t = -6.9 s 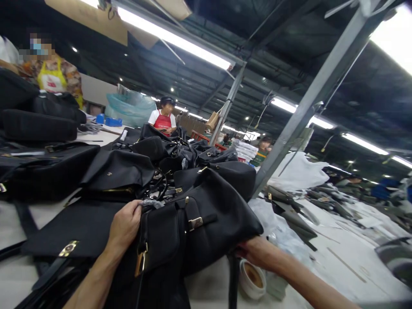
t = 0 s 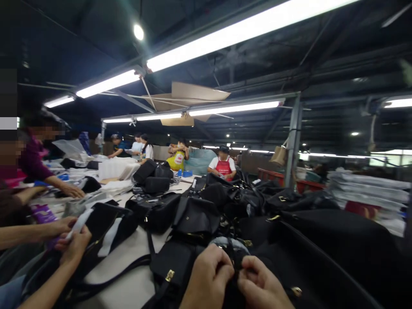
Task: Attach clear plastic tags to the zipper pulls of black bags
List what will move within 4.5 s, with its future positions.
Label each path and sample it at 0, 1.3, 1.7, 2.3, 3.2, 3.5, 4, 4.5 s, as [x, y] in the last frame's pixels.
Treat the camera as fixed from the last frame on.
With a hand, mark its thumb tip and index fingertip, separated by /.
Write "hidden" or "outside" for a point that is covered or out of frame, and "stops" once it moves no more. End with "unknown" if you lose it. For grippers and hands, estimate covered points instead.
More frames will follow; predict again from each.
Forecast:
black backpack with gold buckles: [261, 268] [277, 291] [264, 304] [262, 302] [259, 298] [254, 297] stops
left hand: [231, 276]/[234, 281] [236, 253]/[231, 263] [243, 267]/[236, 276] unknown

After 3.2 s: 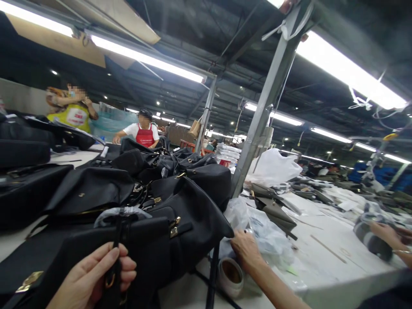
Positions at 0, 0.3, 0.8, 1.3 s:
right hand: [236, 239]/[232, 244] [238, 246]/[233, 242] [239, 252]/[236, 250] [232, 252]/[235, 255]

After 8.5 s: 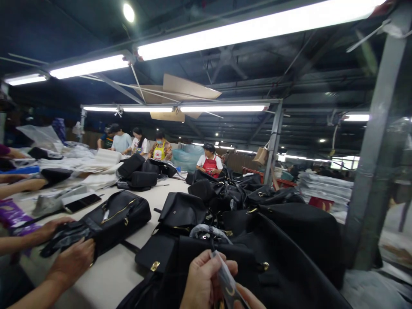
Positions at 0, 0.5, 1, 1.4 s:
black backpack with gold buckles: [245, 270] [240, 272] [240, 272] [235, 270]
clear plastic tag: [227, 281] [218, 280] [209, 288] [201, 287]
left hand: [225, 254]/[221, 259] [218, 264]/[219, 261] [215, 257]/[215, 270] [211, 251]/[204, 274]

